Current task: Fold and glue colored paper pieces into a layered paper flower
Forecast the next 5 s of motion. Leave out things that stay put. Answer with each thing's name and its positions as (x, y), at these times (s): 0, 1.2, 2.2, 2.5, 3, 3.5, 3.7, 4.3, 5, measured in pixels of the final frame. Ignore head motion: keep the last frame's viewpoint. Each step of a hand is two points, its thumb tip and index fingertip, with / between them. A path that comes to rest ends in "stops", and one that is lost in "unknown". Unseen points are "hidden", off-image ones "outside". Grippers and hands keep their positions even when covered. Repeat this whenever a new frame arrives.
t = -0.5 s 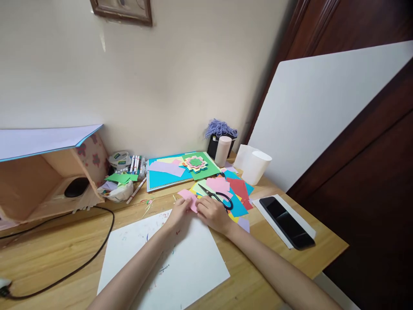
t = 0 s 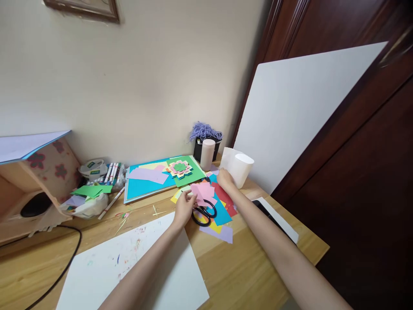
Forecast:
lavender paper piece: (214, 172) hidden (211, 173) (212, 173) (215, 171) (173, 203) (179, 229) (179, 235) (180, 215)
left hand: (197, 193)/(194, 191) (182, 211)/(184, 206) (185, 213)/(188, 208) (184, 214)/(189, 208) (184, 213)/(188, 208) (174, 207)/(175, 211) (178, 226)/(179, 226) (174, 220)/(178, 229) (176, 221)/(179, 220)

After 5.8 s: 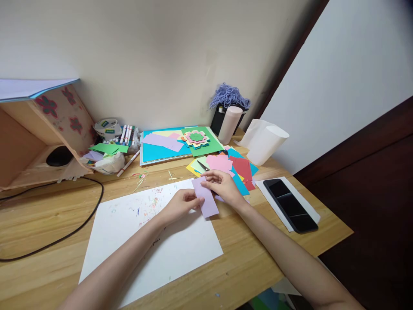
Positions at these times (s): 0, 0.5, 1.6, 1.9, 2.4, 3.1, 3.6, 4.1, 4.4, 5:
lavender paper piece: (205, 197) (195, 182) (201, 194) (201, 195) (201, 202) (204, 201) (201, 204) (201, 205) (200, 207) (203, 203)
left hand: (205, 199)/(206, 204) (196, 187)/(192, 182) (194, 184)/(197, 190) (191, 184)/(195, 189) (193, 182)/(194, 193) (195, 187)/(195, 187) (195, 186)/(194, 191) stops
right hand: (202, 183)/(203, 176) (204, 180)/(211, 182) (203, 187)/(196, 186) (201, 190)/(194, 188) (200, 193)/(193, 192) (198, 189)/(200, 190) (196, 195)/(199, 195) (196, 195)/(199, 197) (196, 193)/(198, 195) (198, 191)/(199, 194)

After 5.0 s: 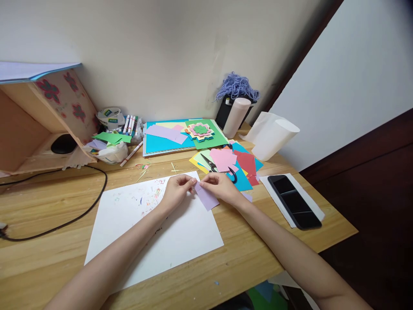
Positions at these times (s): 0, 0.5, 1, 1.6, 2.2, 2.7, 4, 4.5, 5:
lavender paper piece: (206, 195) (210, 192) (206, 188) (208, 191) (213, 190) (194, 164) stops
black scissors: (217, 171) (217, 171) (217, 171) (217, 171) (217, 171) (216, 173) (200, 198) (201, 196) (202, 195)
left hand: (197, 180)/(197, 186) (199, 183)/(198, 189) (196, 181)/(194, 186) (194, 186)/(194, 188) (202, 187)/(198, 196) (188, 172)/(187, 181) (189, 165)/(187, 178) stops
right hand: (201, 184)/(201, 186) (205, 183)/(204, 185) (209, 175)/(208, 177) (206, 182)/(205, 184) (209, 179)/(207, 184) (221, 182)/(222, 176) (200, 189)/(195, 203) (203, 185)/(195, 202) (203, 185)/(197, 203)

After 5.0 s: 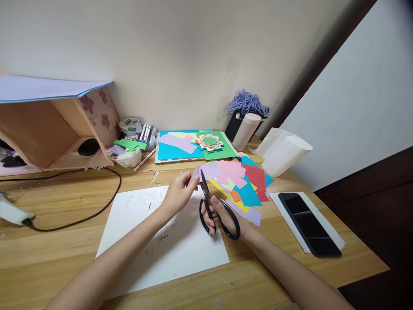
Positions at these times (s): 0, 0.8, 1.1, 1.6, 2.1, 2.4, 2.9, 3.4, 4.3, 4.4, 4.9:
lavender paper piece: (203, 172) (203, 171) (203, 173) (204, 176) (199, 180) (204, 187) (223, 212) (256, 220) (254, 224) stops
black scissors: (211, 205) (210, 202) (209, 203) (209, 203) (209, 202) (217, 189) (218, 185) stops
left hand: (198, 177)/(196, 188) (197, 174)/(196, 187) (195, 174)/(192, 189) (197, 176)/(194, 191) (197, 177)/(194, 191) (203, 184)/(200, 199) (223, 209)/(216, 221) (256, 214)/(246, 226) (257, 219)/(246, 230) stops
right hand: (212, 196)/(204, 213) (204, 202)/(206, 211) (206, 203)/(203, 213) (205, 204)/(204, 213) (202, 204)/(207, 209) (214, 191)/(220, 191) (296, 216)/(316, 209) (306, 220)/(322, 213) (331, 235)/(326, 223) (331, 235)/(325, 222) (331, 231)/(326, 223)

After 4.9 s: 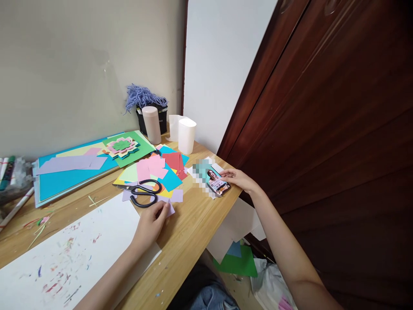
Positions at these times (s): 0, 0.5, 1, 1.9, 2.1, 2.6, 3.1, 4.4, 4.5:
lavender paper piece: (171, 209) (170, 207) (168, 206) (168, 207) (168, 207) (168, 206) (166, 205) (103, 232) (104, 233)
left hand: (170, 205)/(167, 218) (170, 203)/(169, 216) (168, 203)/(167, 217) (168, 203)/(166, 216) (168, 203)/(166, 215) (168, 203)/(167, 215) (165, 202)/(164, 214) (105, 230)/(110, 231) (105, 230)/(110, 232)
right hand: (221, 180)/(220, 175) (220, 179)/(220, 175) (220, 180)/(220, 175) (220, 182)/(220, 175) (220, 180)/(220, 175) (221, 178)/(220, 175) (222, 172)/(221, 172) (109, 228)/(113, 228) (112, 227)/(115, 227)

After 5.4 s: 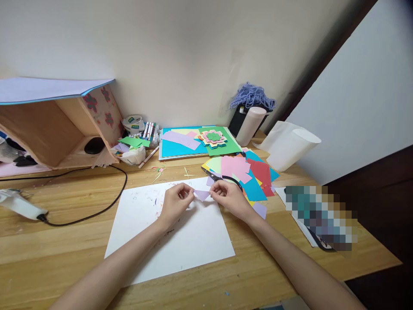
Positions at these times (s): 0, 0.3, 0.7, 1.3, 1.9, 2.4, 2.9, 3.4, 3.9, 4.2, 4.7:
left hand: (193, 191)/(193, 195) (196, 189)/(200, 189) (196, 189)/(199, 195) (195, 189)/(202, 196) (198, 192)/(198, 196) (200, 192)/(201, 195) (203, 197)/(202, 199) (202, 196)/(203, 199) stops
right hand: (211, 193)/(211, 194) (210, 189)/(213, 193) (206, 195)/(208, 200) (204, 200)/(205, 205) (207, 201)/(202, 189) (207, 197)/(206, 198) (207, 194)/(208, 196) (206, 194)/(211, 189) (206, 194)/(207, 191) (205, 196)/(206, 193) (205, 197)/(205, 196)

